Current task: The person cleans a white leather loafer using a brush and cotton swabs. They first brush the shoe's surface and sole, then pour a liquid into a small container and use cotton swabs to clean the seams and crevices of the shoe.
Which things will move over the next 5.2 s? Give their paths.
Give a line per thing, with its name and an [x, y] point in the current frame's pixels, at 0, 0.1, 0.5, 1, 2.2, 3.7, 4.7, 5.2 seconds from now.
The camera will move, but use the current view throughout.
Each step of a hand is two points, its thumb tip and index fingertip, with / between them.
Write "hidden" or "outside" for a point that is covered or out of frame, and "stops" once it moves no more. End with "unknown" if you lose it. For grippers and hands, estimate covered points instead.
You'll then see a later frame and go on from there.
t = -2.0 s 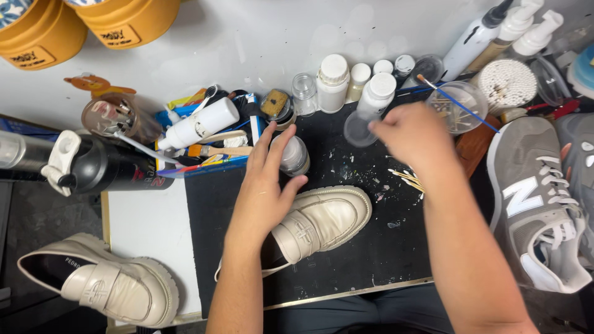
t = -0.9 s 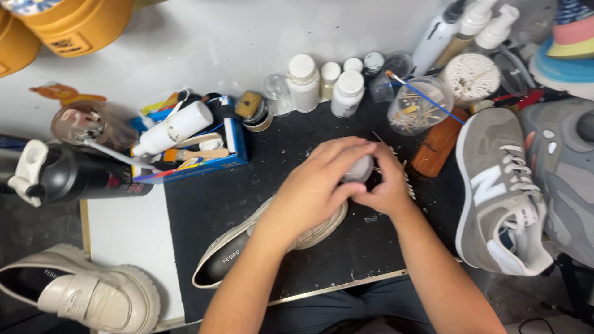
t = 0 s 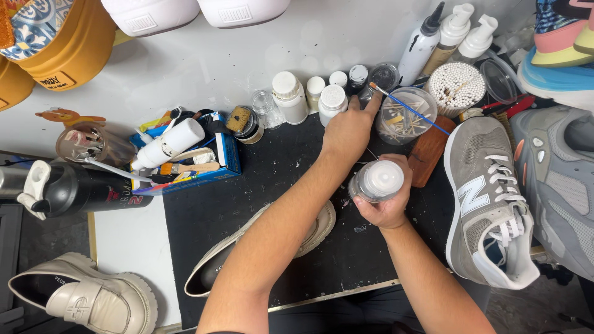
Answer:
clear plastic bottle: [371, 185] [371, 184] [368, 185] [342, 188] [296, 166] [303, 174] [300, 165] [300, 169]
translucent pump cap with tube: [383, 177] [382, 177] [380, 179] [346, 184] [279, 164] [258, 181] [240, 178] [243, 180]
small clear plastic cup: [349, 125] [352, 123] [361, 115] [268, 157] [273, 141] stops
left hand: [361, 120]/[373, 91] [361, 119]/[373, 94] [353, 137]/[356, 127] [266, 169]/[261, 164] [292, 178]/[295, 145] [309, 176]/[298, 161] [288, 178]/[286, 144] [295, 177]/[295, 142]
right hand: [357, 198]/[387, 161] [356, 199]/[386, 161] [353, 200]/[383, 161] [331, 200]/[353, 163] [301, 184]/[305, 144] [295, 192]/[295, 157] [285, 176]/[292, 146] [296, 189]/[298, 149]

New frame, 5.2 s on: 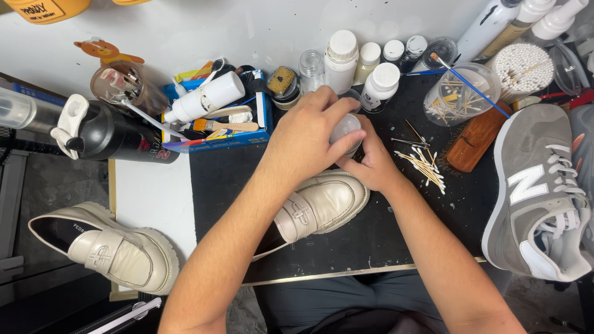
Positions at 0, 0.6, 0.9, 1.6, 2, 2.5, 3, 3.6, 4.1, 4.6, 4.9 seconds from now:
clear plastic bottle: [347, 139] [364, 138] [371, 134] [381, 129] [382, 126] [382, 124] [378, 125] [373, 126] [373, 123] [372, 119] [378, 119]
translucent pump cap with tube: [345, 129] [336, 102] [289, 109] [305, 122] [373, 156] stops
small clear plastic cup: [351, 96] [351, 96] [351, 96] [351, 96] [350, 99] [340, 106] [328, 118] [323, 122] [323, 122] [325, 118] [327, 115]
left hand: [353, 144]/[361, 106] [360, 111]/[339, 81] [302, 114]/[274, 107] [312, 143]/[294, 126] [356, 124]/[335, 98] [344, 129]/[331, 94] [341, 141]/[333, 100] [339, 143]/[331, 103] [338, 142]/[329, 104] [340, 139]/[326, 102] [339, 133]/[323, 100]
right hand: [338, 159]/[346, 118] [349, 155]/[373, 118] [355, 150]/[381, 114] [363, 142]/[393, 108] [364, 140]/[395, 105] [366, 139]/[391, 100] [368, 144]/[379, 101] [370, 144]/[369, 103] [369, 143]/[366, 102] [367, 142]/[370, 98] [367, 138]/[383, 96]

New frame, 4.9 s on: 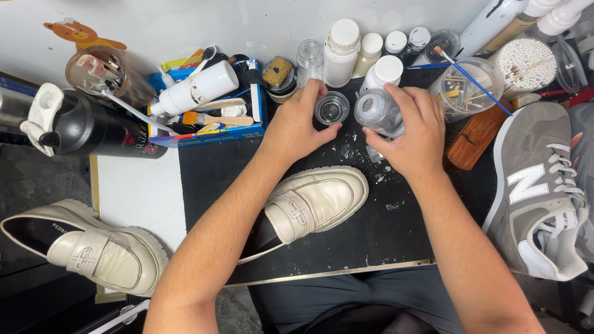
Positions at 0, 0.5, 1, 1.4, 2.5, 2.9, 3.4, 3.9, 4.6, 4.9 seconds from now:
clear plastic bottle: [381, 112] [402, 111] [404, 109] [412, 107] [357, 142] [357, 143] [355, 143] [355, 146] [431, 80] [419, 69]
translucent pump cap with tube: [375, 152] [375, 152] [375, 152] [378, 147] [337, 130] [344, 131] [341, 133] [340, 139] [455, 60] [436, 49]
small clear plastic cup: [331, 109] [328, 100] [324, 97] stops
left hand: [339, 126]/[323, 92] [338, 119]/[317, 95] [377, 166]/[363, 125] [374, 157]/[376, 125] [329, 128]/[336, 111] [347, 138]/[344, 108] [351, 146]/[350, 111] [346, 151]/[348, 119] [327, 145]/[315, 128] [317, 152]/[313, 143]
right hand: [368, 132]/[387, 87] [386, 125]/[421, 86] [387, 124]/[424, 85] [396, 122]/[432, 84] [342, 159]/[361, 116] [339, 154]/[361, 115] [338, 155]/[359, 116] [339, 159]/[354, 118] [419, 91]/[466, 51] [410, 83]/[454, 30]

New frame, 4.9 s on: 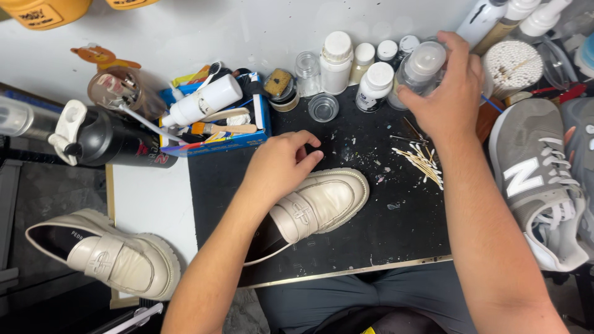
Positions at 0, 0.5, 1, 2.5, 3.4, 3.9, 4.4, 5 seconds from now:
cream leather loafer: [297, 212] [293, 211] [291, 213] [289, 214] [289, 221] [293, 219] stops
thin blue paintbrush: [486, 100] [486, 100] [486, 100] [486, 100] [457, 83] [480, 81] [535, 87] [544, 84]
clear tub of used swabs: [456, 94] [456, 94] [456, 94] [456, 94] [456, 94] [456, 94] [479, 80] [470, 88]
round clear plastic lid: [462, 89] [462, 89] [462, 89] [462, 89] [462, 89] [462, 89] [483, 76] [474, 85]
wooden cotton swab: hidden hidden hidden [396, 164] [460, 111] [500, 78] [546, 108] [565, 110]
left hand: [319, 154]/[315, 146] [290, 243]/[274, 226] [303, 239]/[278, 228] [307, 241]/[290, 229] [307, 246]/[291, 239] [333, 277]/[303, 245] [489, 116]/[483, 61] [468, 123]/[478, 56]
right hand: [405, 90]/[441, 42] [422, 98]/[473, 51] [434, 187]/[436, 180] [404, 176]/[402, 174] [454, 102]/[456, 116] [492, 104]/[503, 101] [515, 129]/[532, 127] [534, 126]/[553, 129]

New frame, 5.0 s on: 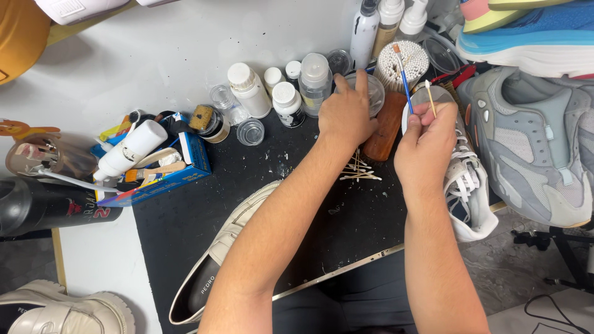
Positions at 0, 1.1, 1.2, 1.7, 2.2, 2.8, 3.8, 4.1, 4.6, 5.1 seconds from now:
cream leather loafer: [227, 247] [227, 247] [227, 247] [227, 247] [227, 247] [227, 247] [235, 247] [233, 247] [237, 247] [248, 246]
thin blue paintbrush: [405, 82] [338, 90] [341, 90] [347, 109] stops
clear tub of used swabs: [364, 96] [169, 219] [165, 220] [174, 215] [190, 201] [199, 188] stops
round clear plastic lid: [365, 92] [165, 219] [160, 220] [172, 214] [145, 219] [174, 221] stops
wooden cotton swab: [431, 98] [342, 81] [345, 80] [283, 123] [214, 171] [282, 151] [326, 177] [259, 144] [254, 144] [270, 133]
left hand: [371, 126]/[356, 68] [195, 236]/[133, 194] [193, 238]/[133, 196] [205, 234]/[162, 185] [194, 231]/[135, 198] [139, 267]/[126, 241] [252, 266]/[235, 251] [238, 283]/[216, 290] [258, 282]/[242, 256] [243, 262]/[250, 246]
right hand: [415, 117]/[427, 117] [351, 94]/[353, 96] [356, 95]/[358, 97] [252, 184]/[263, 154] [220, 215]/[218, 171] [270, 177]/[281, 158] [326, 185]/[338, 188] [272, 147]/[275, 148] [260, 145]/[265, 142] [284, 140]/[281, 139]

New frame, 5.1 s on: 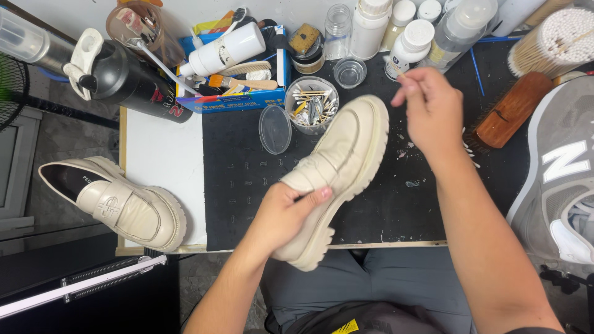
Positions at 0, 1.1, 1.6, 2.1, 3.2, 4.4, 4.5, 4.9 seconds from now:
small clear plastic cup: [349, 72] [349, 72] [349, 72] [349, 72] [344, 69] [356, 75] [358, 79] [361, 82]
cream leather loafer: [327, 181] [340, 177] [343, 178] [330, 197] stops
clear tub of used swabs: [311, 104] [311, 104] [311, 104] [311, 104] [314, 84] [317, 80] [318, 79] [322, 76]
wooden cotton swab: [394, 68] [400, 171] [454, 130] [426, 112] [358, 47] [352, 51] [351, 52] [353, 56]
left hand: [328, 193]/[333, 181] [343, 180]/[350, 173] [348, 188]/[342, 200] [341, 251]/[328, 236] [323, 115]/[294, 58] [319, 114]/[295, 59] [320, 113]/[295, 59] [329, 109]/[299, 56]
right hand: [407, 80]/[402, 79] [408, 181]/[407, 174] [433, 140]/[426, 141] [391, 132]/[416, 127] [342, 89]/[365, 57] [355, 93]/[367, 61] [358, 97]/[369, 64] [358, 101]/[370, 66]

